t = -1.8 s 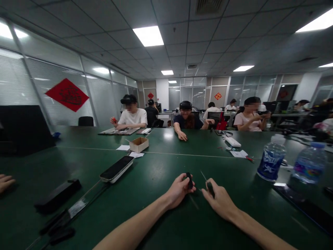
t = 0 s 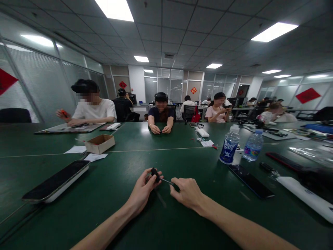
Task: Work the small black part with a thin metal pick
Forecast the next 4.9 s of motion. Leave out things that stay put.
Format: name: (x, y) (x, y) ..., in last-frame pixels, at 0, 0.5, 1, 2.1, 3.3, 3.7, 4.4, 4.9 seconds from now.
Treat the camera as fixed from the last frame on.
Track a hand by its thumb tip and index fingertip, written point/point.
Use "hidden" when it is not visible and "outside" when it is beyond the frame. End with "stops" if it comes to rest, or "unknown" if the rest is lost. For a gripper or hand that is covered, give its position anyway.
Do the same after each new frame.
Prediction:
right hand: (173, 187)/(173, 186) (172, 188)/(172, 187) (172, 187)/(172, 187) (170, 186)/(169, 185) (171, 182)/(170, 180) (170, 184)/(169, 183) (171, 186)/(168, 183) (171, 183)/(168, 180)

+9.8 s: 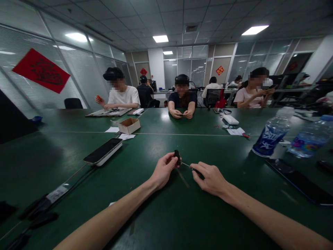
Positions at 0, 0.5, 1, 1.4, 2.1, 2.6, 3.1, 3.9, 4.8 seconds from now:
small black plastic part: (177, 158) (179, 161) (177, 157) (178, 159) (176, 159) (175, 159) (175, 160) (180, 165) hidden
thin metal pick with dark handle: (194, 169) (195, 161) (194, 169) (194, 171) (194, 170) (192, 169) (193, 169) (232, 150) (231, 156)
small black cover piece: hidden hidden hidden hidden hidden hidden hidden (214, 167) (227, 163)
left hand: (177, 157)/(180, 155) (179, 159)/(181, 159) (177, 157)/(179, 153) (180, 161)/(183, 155) (177, 159)/(180, 158) (176, 159)/(179, 158) (175, 158)/(178, 157) (181, 162)/(184, 163) (181, 177)/(183, 182)
right hand: (195, 173)/(190, 167) (196, 166)/(192, 162) (194, 171)/(191, 170) (194, 172)/(192, 171) (193, 172)/(189, 169) (193, 172)/(189, 170) (193, 172)/(189, 170) (231, 152)/(227, 152) (232, 165)/(231, 160)

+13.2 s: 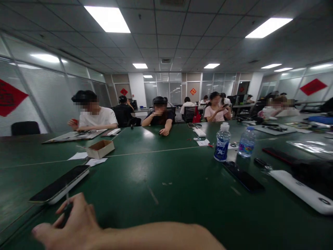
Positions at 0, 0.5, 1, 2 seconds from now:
small black plastic part: hidden (162, 184) (153, 181) (153, 173)
thin metal pick with dark handle: hidden (177, 174) (169, 183) (170, 184)

